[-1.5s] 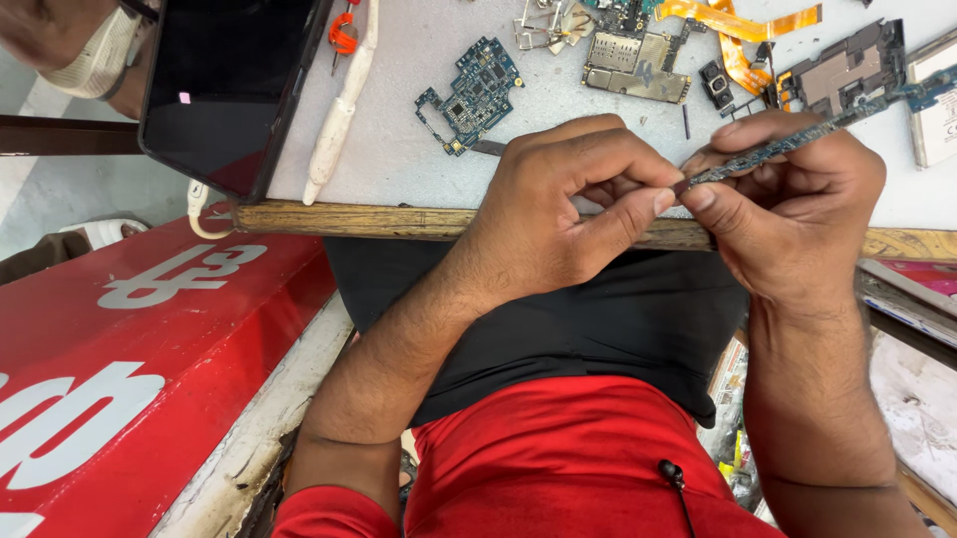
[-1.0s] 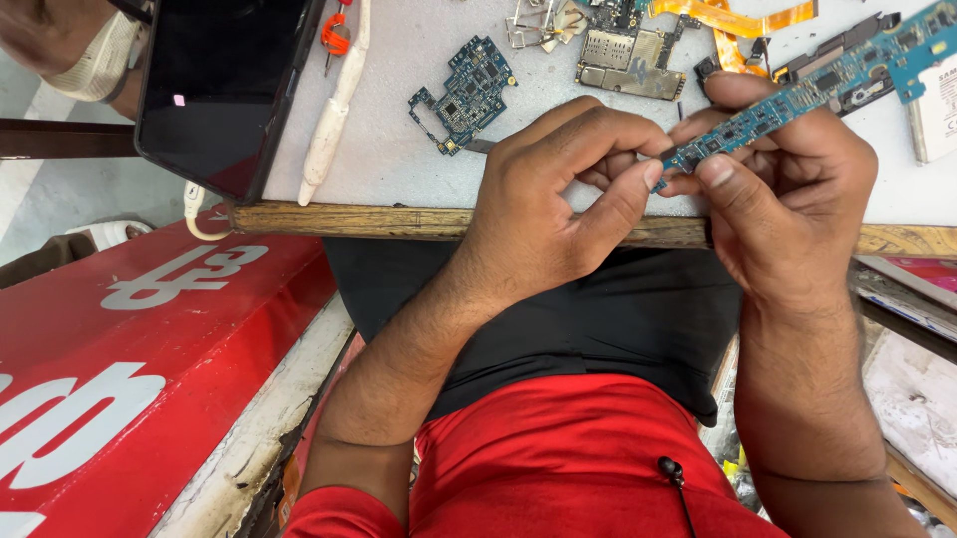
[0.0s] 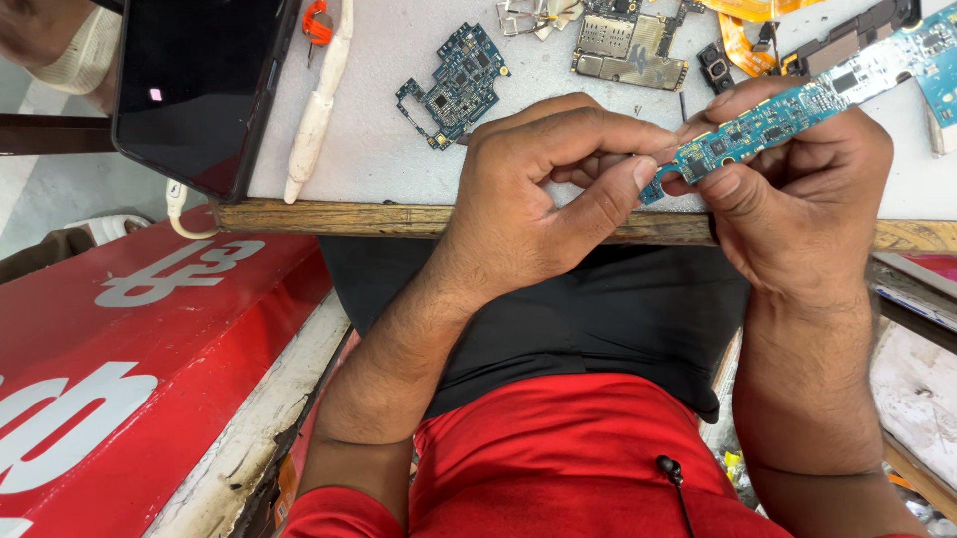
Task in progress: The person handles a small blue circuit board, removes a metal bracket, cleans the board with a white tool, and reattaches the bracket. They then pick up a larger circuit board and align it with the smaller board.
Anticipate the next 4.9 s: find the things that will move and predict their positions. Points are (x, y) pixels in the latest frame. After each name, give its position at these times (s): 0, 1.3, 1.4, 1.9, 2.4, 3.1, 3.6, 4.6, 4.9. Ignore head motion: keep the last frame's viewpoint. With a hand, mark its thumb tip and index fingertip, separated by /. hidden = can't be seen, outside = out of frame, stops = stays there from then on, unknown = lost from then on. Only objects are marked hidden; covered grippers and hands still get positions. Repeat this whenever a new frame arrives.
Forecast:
long blue circuit board: (815, 100) (841, 91) (839, 93) (831, 104) (832, 84) (812, 72) (817, 86) (817, 71) (807, 66)
left hand: (648, 169)/(661, 146) (660, 174)/(671, 151) (659, 178)/(670, 156) (662, 180)/(667, 163) (645, 177)/(677, 153) (640, 161)/(641, 142) (647, 169)/(640, 156) (640, 149)/(645, 128) (629, 145)/(631, 141)
right hand: (710, 172)/(714, 117) (683, 159)/(717, 114) (686, 160)/(720, 123) (689, 164)/(727, 118) (675, 147)/(712, 99) (663, 153)/(695, 84) (665, 163)/(694, 99) (702, 124)/(700, 92) (690, 124)/(690, 93)

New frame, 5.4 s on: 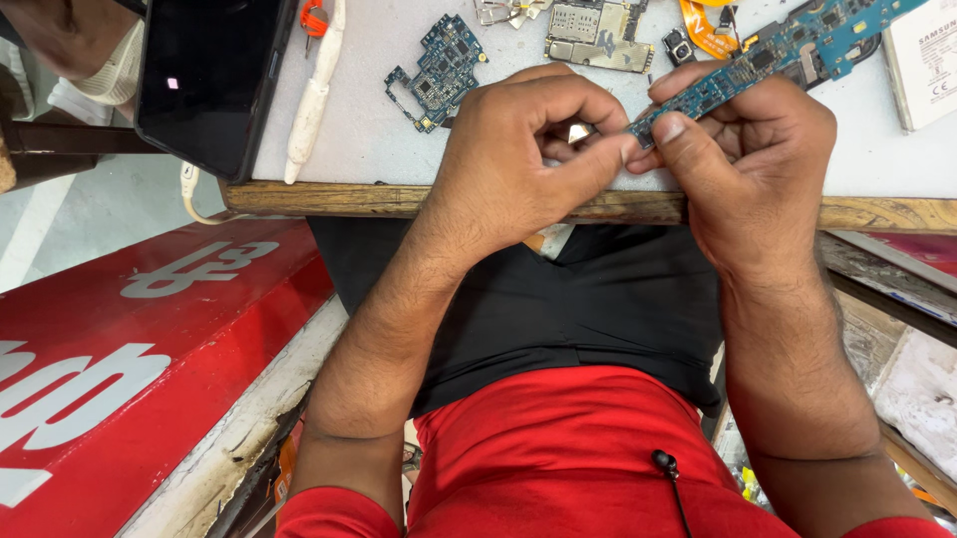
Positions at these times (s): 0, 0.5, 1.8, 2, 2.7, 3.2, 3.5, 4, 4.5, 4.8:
long blue circuit board: (775, 55) (773, 48) (857, 96) (847, 89) (822, 79) (840, 61) (785, 66) (722, 76) (715, 79) (747, 70)
left hand: (626, 143)/(615, 133) (614, 131)/(616, 105) (576, 179)/(604, 153) (602, 191)/(608, 169) (577, 155)/(604, 123) (594, 191)/(602, 180) (601, 163)/(605, 154) unknown
right hand: (665, 116)/(668, 94) (681, 102)/(684, 70) (782, 114)/(791, 91) (768, 114)/(786, 80) (757, 124)/(772, 51) (775, 110)/(774, 58) (739, 110)/(736, 57) (695, 110)/(685, 66) (688, 115)/(678, 72) (734, 91)/(699, 63)

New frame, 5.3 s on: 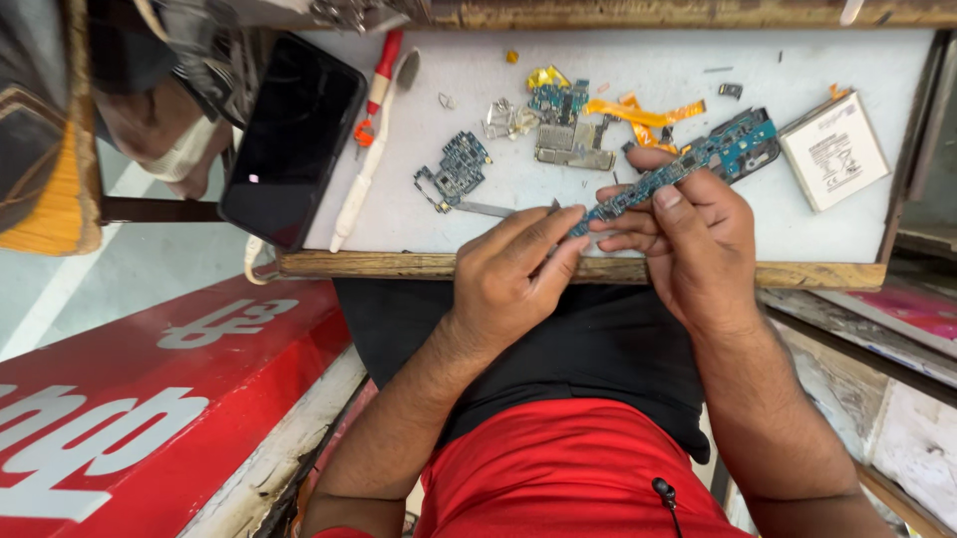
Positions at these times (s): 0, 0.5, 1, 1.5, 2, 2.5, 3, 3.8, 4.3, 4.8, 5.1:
long blue circuit board: (661, 181) (677, 204) (672, 237) (617, 230) (645, 200) (641, 199) (644, 199) (645, 192) (637, 192) (641, 199) (642, 198)
thin metal pry blade: (555, 206) (549, 206) (542, 206) (559, 150) hidden hidden hidden hidden hidden hidden hidden
left hand: (583, 237)/(575, 200) (576, 250)/(570, 209) (560, 252)/(563, 219) (563, 191)/(572, 167) (598, 225)/(603, 203) (608, 218)/(613, 192) (617, 217)/(614, 202) (619, 208)/(623, 187) (617, 212)/(617, 189) (617, 214)/(619, 215) (624, 214)/(630, 215)
right hand: (669, 192)/(640, 159) (684, 221)/(673, 186) (677, 240)/(663, 228) (635, 253)/(615, 220) (648, 209)/(646, 206) (640, 216)/(642, 199) (645, 215)/(649, 209) (649, 205)/(643, 192) (648, 202)/(640, 185) (640, 211)/(641, 206) (644, 202)/(641, 199)

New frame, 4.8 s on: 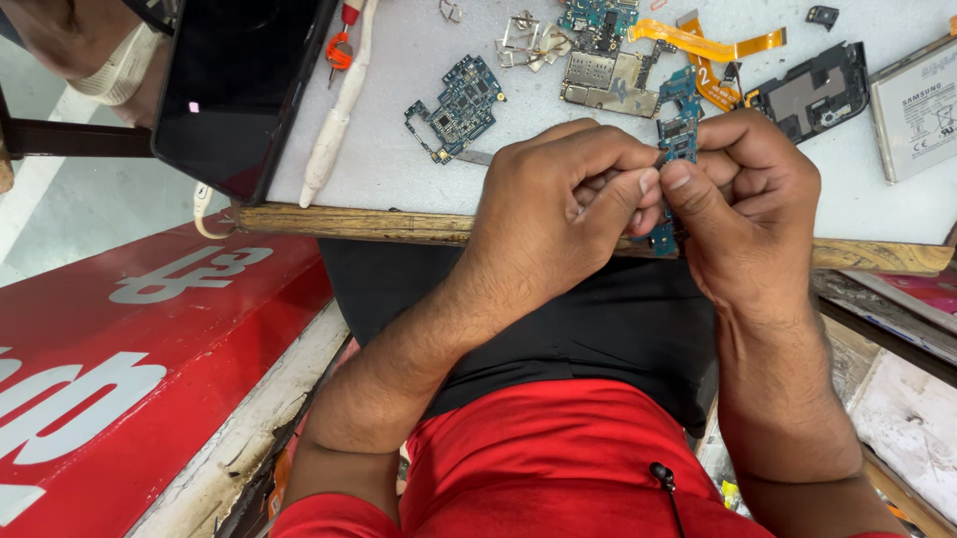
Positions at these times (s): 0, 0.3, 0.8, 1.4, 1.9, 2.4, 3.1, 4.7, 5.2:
long blue circuit board: (676, 154) (677, 152) (663, 143) (657, 128) (712, 129) (757, 152) (773, 134) (677, 133) (657, 157)
left hand: (647, 171)/(648, 173) (655, 172)/(662, 173) (632, 147)/(637, 139) (647, 142)/(639, 134) (606, 128)/(600, 117) (596, 139)/(604, 116) (584, 141)/(598, 113) unknown
right hand: (673, 168)/(673, 162) (677, 157)/(673, 153) (692, 137)/(661, 100) (694, 122)/(679, 126) (739, 120)/(703, 119) (786, 138)/(748, 125) (830, 160)/(819, 52) (714, 124)/(681, 79) (697, 147)/(655, 108)

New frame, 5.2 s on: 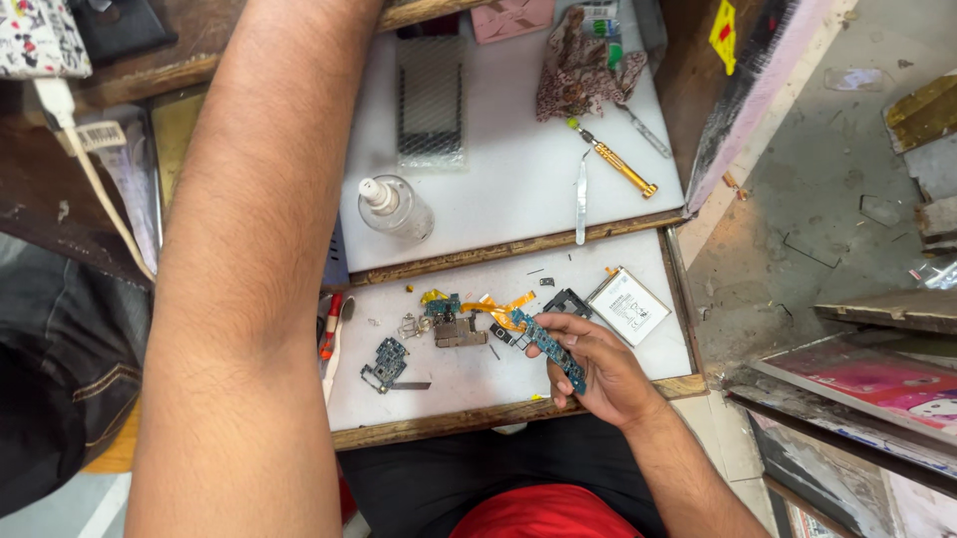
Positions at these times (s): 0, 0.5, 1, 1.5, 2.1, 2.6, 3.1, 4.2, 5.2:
long blue circuit board: (549, 350) (551, 334) (492, 373) (505, 363) (493, 384) (495, 398) (537, 396) (535, 396) (550, 391)
right hand: (569, 338)/(537, 320) (576, 353)/(541, 300) (549, 358)/(502, 312) (559, 342)/(533, 309) (538, 351)/(516, 305) (515, 368)/(499, 320) (523, 368)/(519, 317) (524, 379)/(520, 364) (535, 359)/(533, 353)

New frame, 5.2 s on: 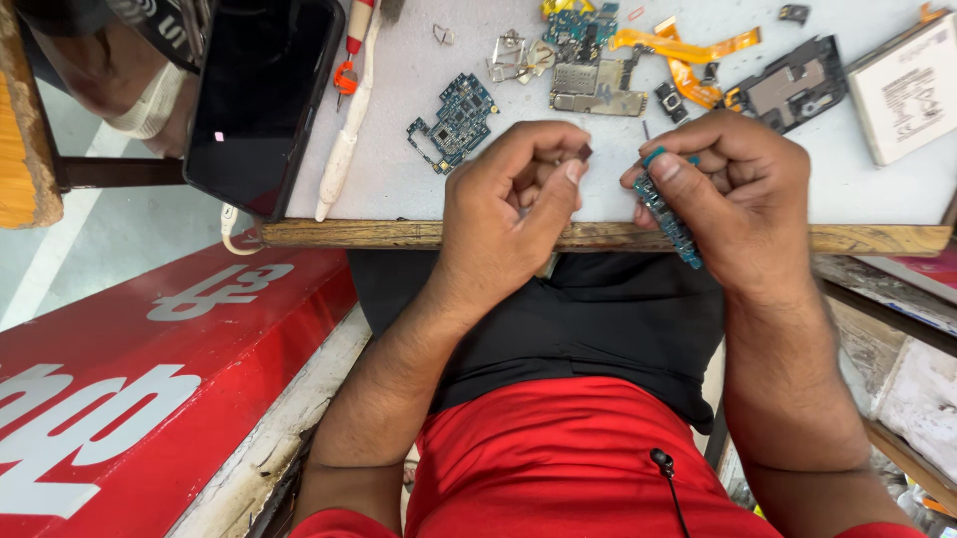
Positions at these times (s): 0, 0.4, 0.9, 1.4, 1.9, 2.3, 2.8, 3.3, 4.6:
long blue circuit board: (667, 212) (650, 189) (617, 192) (621, 185) (632, 202) (637, 205) (643, 203) (633, 204) (632, 173)
left hand: (571, 172)/(578, 133) (637, 200)/(626, 182) (608, 189)/(602, 188) (610, 183)/(605, 184) (621, 209)/(609, 206) (628, 223)/(615, 217) (633, 224)/(619, 211) (621, 212)/(612, 203) (555, 191)/(559, 177)
right hand: (660, 162)/(654, 153) (679, 135)/(657, 132) outside unknown

